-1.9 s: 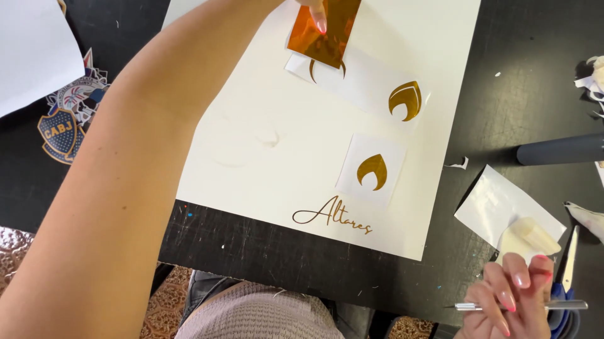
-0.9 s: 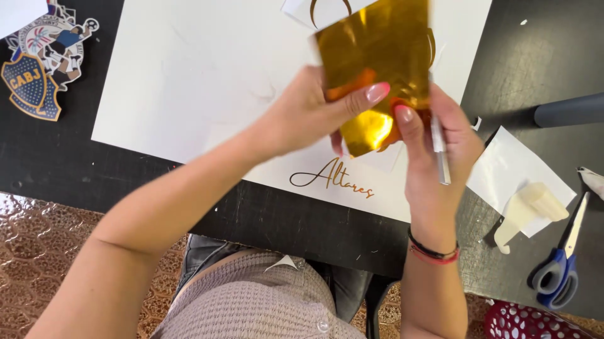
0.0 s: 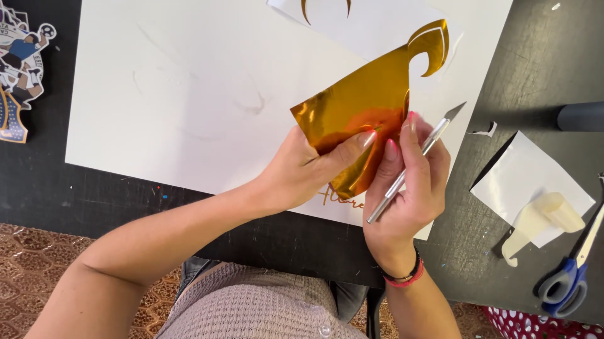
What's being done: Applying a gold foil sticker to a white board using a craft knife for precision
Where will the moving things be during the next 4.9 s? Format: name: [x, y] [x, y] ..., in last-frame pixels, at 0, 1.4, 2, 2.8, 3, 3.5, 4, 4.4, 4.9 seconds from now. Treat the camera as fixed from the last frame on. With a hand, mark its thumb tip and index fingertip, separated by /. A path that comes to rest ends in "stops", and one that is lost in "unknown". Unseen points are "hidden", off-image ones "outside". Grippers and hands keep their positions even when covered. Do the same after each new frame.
gold foil sticker sheet with white backing: [359, 113] [363, 109] [364, 108] [384, 117] [391, 127] [419, 115] [447, 118] [464, 121] [484, 121]
silver craft knife: [415, 163] [419, 167] [412, 175] [416, 178] [424, 184] [449, 177] [463, 183] [488, 190] [508, 189]
gold and silver foil border offcut: hidden hidden hidden hidden hidden [359, 112] [365, 121] [377, 151] [389, 174]
left hand: [367, 133]/[385, 122] [366, 136]/[355, 97] [369, 139]/[325, 40] [361, 145]/[371, 127] [345, 151]/[374, 122] [339, 130]/[344, 83] [388, 169]/[395, 161] [376, 178]/[370, 180] [403, 216]/[380, 210]
right hand: [396, 147]/[407, 127] [388, 143]/[383, 132] [362, 155]/[369, 152] [382, 143]/[393, 129] [387, 145]/[398, 131] [416, 131]/[437, 111] [444, 135]/[466, 118] [477, 139]/[513, 130] [499, 136]/[530, 129]

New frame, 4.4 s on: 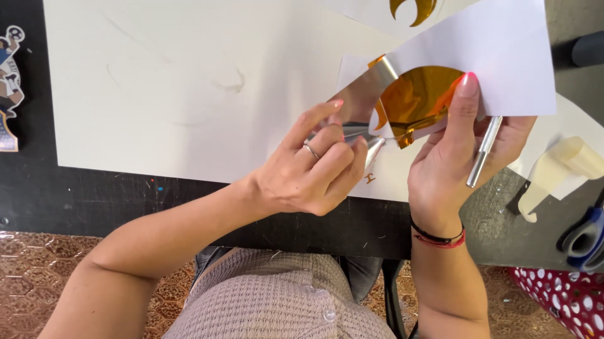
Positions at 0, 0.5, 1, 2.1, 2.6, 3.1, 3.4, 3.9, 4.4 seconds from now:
gold foil sticker sheet with white backing: [458, 71] [481, 68] [504, 71] outside [571, 70] [468, 107] [452, 115] stops
silver craft knife: [488, 141] [511, 138] [535, 139] outside outside [520, 144] [561, 243] [523, 153] [509, 111]
gold and silver foil border offcut: [359, 113] [374, 137] [372, 145] hidden hidden hidden hidden hidden hidden
left hand: [361, 142]/[355, 146] [393, 179]/[370, 177] [378, 175]/[375, 170] unknown
right hand: [471, 86]/[511, 69] [496, 80]/[531, 66] [523, 76]/[554, 65] outside outside [515, 103]/[506, 109] [578, 198]/[552, 168] [528, 141]/[507, 148] [517, 99]/[496, 115]

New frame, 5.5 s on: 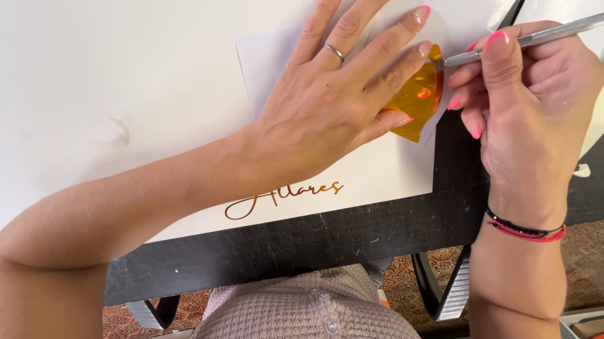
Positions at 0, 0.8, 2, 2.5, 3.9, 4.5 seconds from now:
silver craft knife: [524, 41] [538, 42] [439, 181] stops
leaf-shaped gold and silver foil offcut: hidden [401, 130] [392, 125] [387, 155] [393, 176] [398, 179]
left hand: [406, 117]/[422, 42] [397, 91]/[382, 110] [409, 95]/[385, 104] [377, 154]/[352, 167] [355, 224]/[385, 191] [396, 246]/[392, 196]
right hand: [495, 28]/[483, 53] [508, 27]/[492, 52] [418, 164]/[434, 152] [430, 151]/[433, 159] [433, 157]/[436, 164] [420, 165]/[431, 159]

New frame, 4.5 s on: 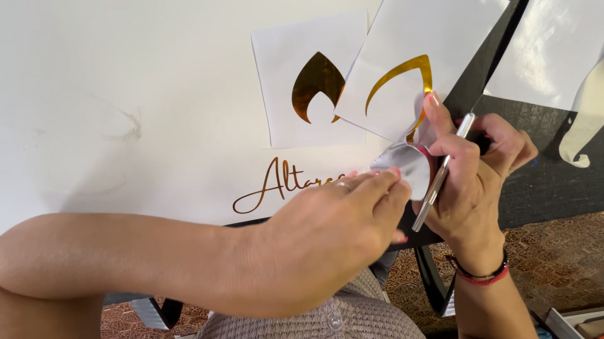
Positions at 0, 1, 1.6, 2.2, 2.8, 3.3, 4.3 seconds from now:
silver craft knife: [444, 169] [479, 186] [481, 172] [487, 162] [476, 160] [455, 193] [472, 185]
leaf-shaped gold and silver foil offcut: [404, 169] [417, 164] [404, 176] [409, 167] [402, 168] [386, 183] [392, 167]
left hand: [404, 235]/[399, 187] [390, 171]/[416, 133] [381, 130]/[411, 128] [379, 130]/[402, 123] [370, 147]/[379, 138] [383, 151]/[407, 119] [370, 158]/[419, 121]
right hand: [425, 157]/[436, 151] [431, 167]/[474, 179] [424, 164]/[483, 164] [452, 161]/[490, 148] [442, 154]/[483, 151] [419, 194]/[461, 185] [437, 165]/[481, 176]

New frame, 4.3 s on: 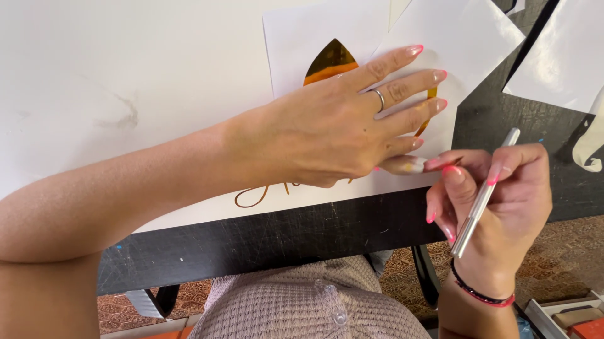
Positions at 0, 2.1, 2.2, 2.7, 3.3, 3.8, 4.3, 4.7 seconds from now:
gold foil sticker sheet with white backing: [439, 64] [414, 55] [419, 58] [417, 71] stops
silver craft knife: [488, 188] outside [570, 228] [441, 215] [435, 210] [432, 212] stops
left hand: [380, 154]/[435, 118] [413, 153]/[437, 89] [418, 134]/[453, 78] [436, 141]/[445, 105] [442, 127]/[449, 103] [438, 133]/[447, 104] [456, 126]/[446, 104] [456, 127]/[443, 105]
right hand: [452, 165]/[497, 179] outside [596, 197]/[602, 166] [438, 177]/[447, 191] [433, 175]/[442, 186] [434, 176]/[440, 190] [430, 170]/[437, 186] [432, 171]/[439, 185]

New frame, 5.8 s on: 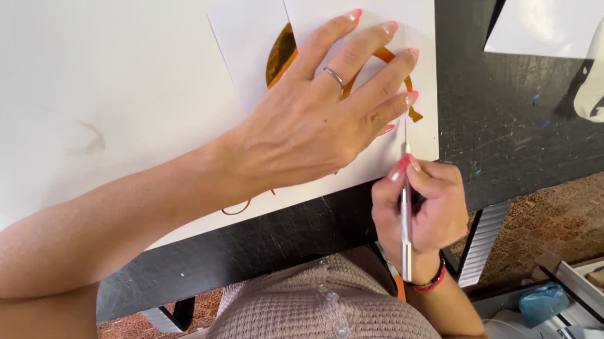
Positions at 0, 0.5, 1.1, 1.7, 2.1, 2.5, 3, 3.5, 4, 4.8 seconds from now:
silver craft knife: [406, 202] [403, 196] [432, 194] [423, 195] [428, 196] [455, 199] [476, 194] [503, 161] [499, 91] [502, 65]
left hand: [416, 101]/[397, 79] [410, 118]/[402, 80] [404, 136]/[408, 80] [398, 161]/[418, 78] [403, 154]/[415, 82] [397, 131]/[396, 103] [396, 128]/[408, 82] [396, 121]/[383, 110] [393, 118]/[389, 109] [390, 109]/[398, 105]
right hand: [404, 160]/[411, 168] [414, 154]/[411, 160] [423, 150]/[424, 143] [418, 157]/[420, 158] [420, 158]/[427, 164] [429, 154]/[439, 141] [435, 143]/[451, 131] [441, 136]/[449, 111] [445, 104]/[458, 79] [449, 80]/[461, 61]

